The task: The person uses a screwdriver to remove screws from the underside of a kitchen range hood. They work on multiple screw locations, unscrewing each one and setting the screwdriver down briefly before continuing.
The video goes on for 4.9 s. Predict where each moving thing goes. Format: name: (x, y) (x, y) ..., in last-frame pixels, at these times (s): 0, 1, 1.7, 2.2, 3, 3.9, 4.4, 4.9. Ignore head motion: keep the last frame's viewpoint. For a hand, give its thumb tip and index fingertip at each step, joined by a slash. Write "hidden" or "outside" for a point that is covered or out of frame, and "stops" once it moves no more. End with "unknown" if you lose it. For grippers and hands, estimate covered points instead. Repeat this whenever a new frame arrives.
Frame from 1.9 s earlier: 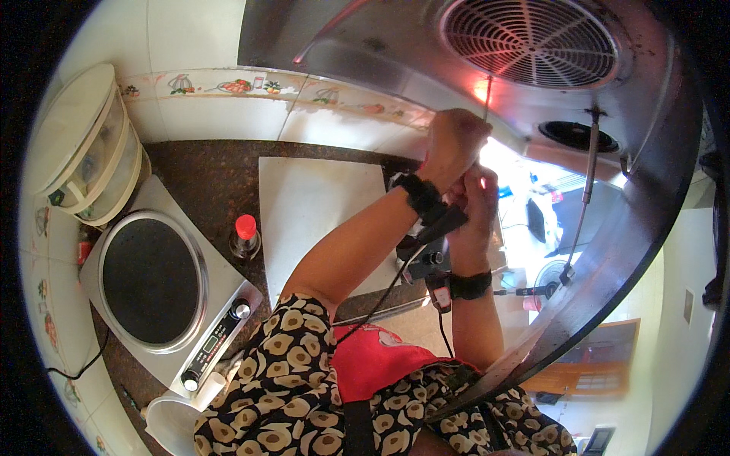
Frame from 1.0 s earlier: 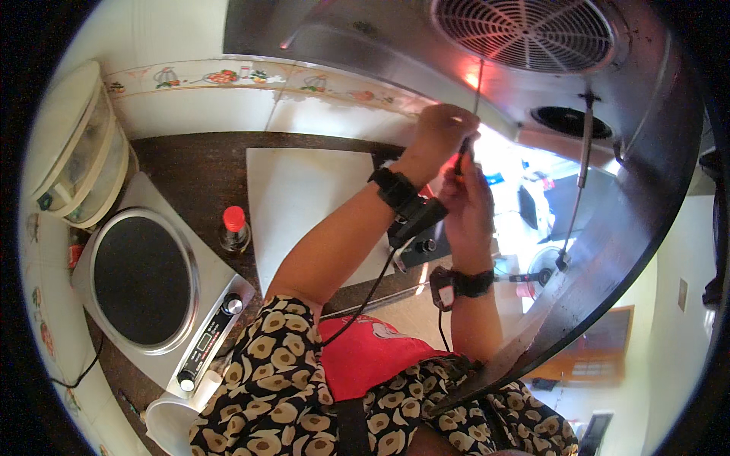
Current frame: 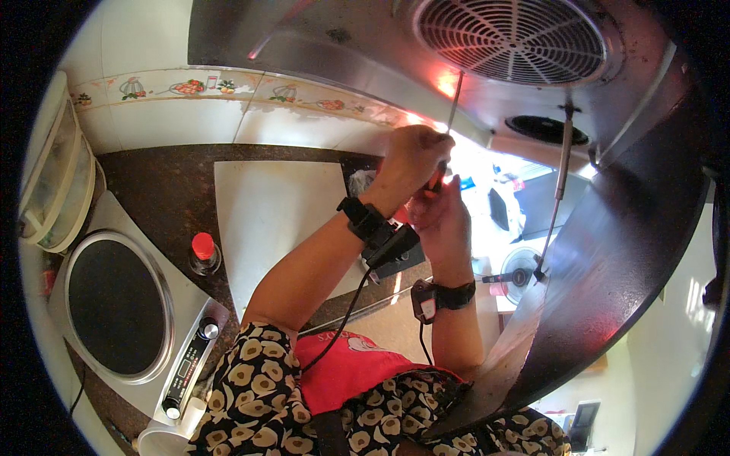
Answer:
left hand: (450, 141)/(447, 160) (452, 146)/(444, 153) (445, 133)/(444, 155) (449, 137)/(447, 148) (455, 143)/(454, 151) (459, 149)/(457, 151) (456, 144)/(452, 145) (457, 137)/(457, 143)
right hand: (450, 175)/(433, 178) (454, 178)/(441, 182) (447, 179)/(434, 175) (446, 177)/(433, 176) (453, 176)/(441, 179) stops

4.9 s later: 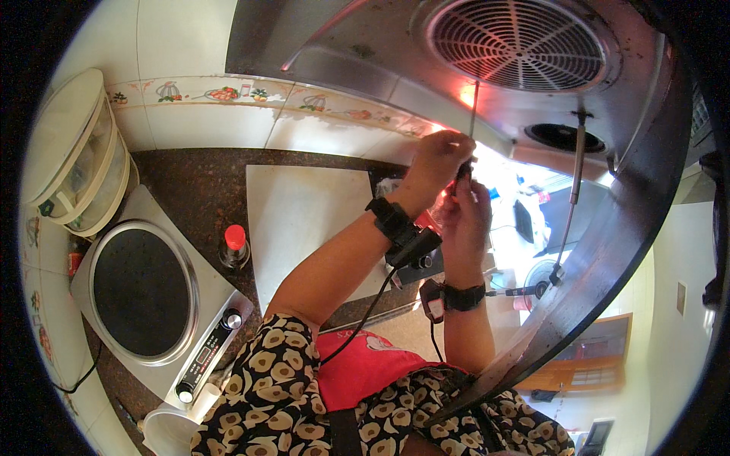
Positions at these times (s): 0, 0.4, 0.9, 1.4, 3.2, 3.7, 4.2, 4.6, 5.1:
black and orange screwdriver: (470, 145) (469, 143) (469, 145) (470, 144) (478, 155) (528, 171) (535, 161) stops
left hand: (474, 145)/(474, 151) (473, 147)/(475, 152) (473, 148)/(472, 152) (470, 153)/(473, 158) (478, 161)/(475, 160) (529, 178)/(521, 179) (535, 172)/(528, 173) stops
right hand: (472, 182)/(462, 181) (472, 181)/(460, 183) (474, 179)/(462, 182) (472, 184)/(460, 178) (478, 188)/(469, 184) (501, 202)/(504, 199) (525, 197)/(519, 193) stops

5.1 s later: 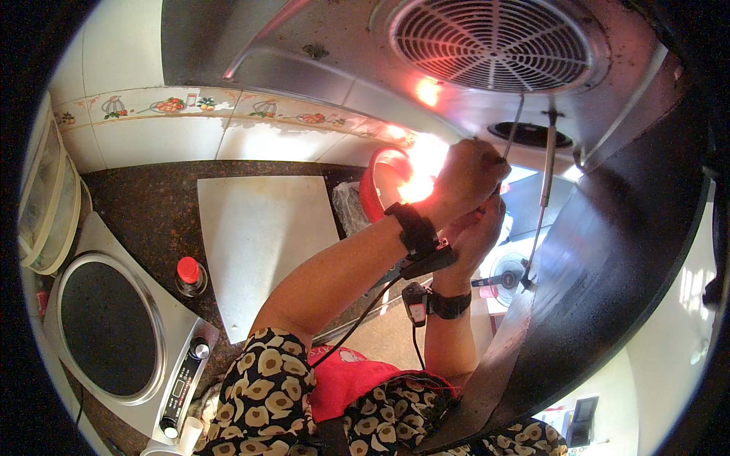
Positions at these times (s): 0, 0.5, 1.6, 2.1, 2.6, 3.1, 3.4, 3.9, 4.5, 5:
left hand: (505, 170)/(498, 173) (503, 169)/(494, 173) (505, 167)/(494, 171) (510, 168)/(502, 176) (503, 164)/(490, 172) (497, 167)/(492, 174) (513, 184)/(497, 187) (511, 181)/(494, 189) (503, 179)/(484, 185) (497, 177)/(488, 188)
right hand: (494, 197)/(486, 192) (485, 196)/(481, 191) (484, 191)/(484, 192) (515, 214)/(485, 200) (481, 189)/(474, 196) (493, 201)/(472, 203) (511, 205)/(499, 200) (504, 204)/(497, 203) (497, 206)/(495, 205) (495, 206)/(482, 204)

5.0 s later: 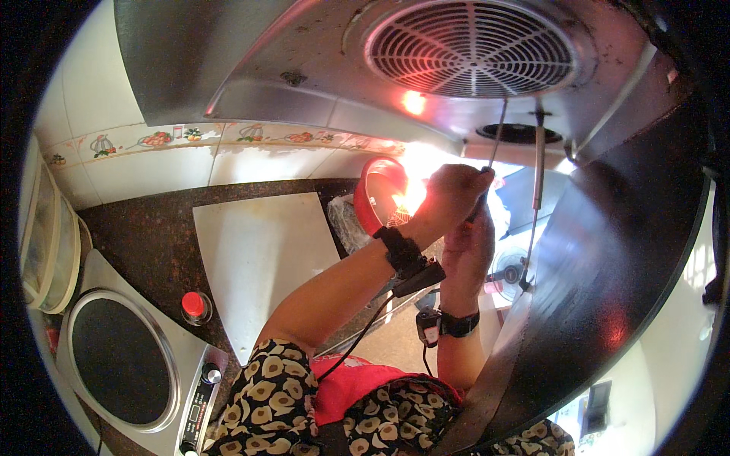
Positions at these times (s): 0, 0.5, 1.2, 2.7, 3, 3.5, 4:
black and orange screwdriver: (488, 170) (487, 171) (491, 172) (512, 159) (502, 147) (515, 135) (509, 130)
left hand: (488, 184)/(480, 195) (492, 176)/(484, 191) (500, 181)/(493, 189) (518, 178)/(506, 162) (516, 171)/(498, 156) (525, 156)/(502, 148) (521, 152)/(500, 149)
right hand: (488, 214)/(475, 212) (490, 214)/(476, 212) (479, 212)/(480, 210) (449, 206)/(468, 198) (426, 217)/(464, 191) (456, 212)/(466, 185) (450, 207)/(462, 183)

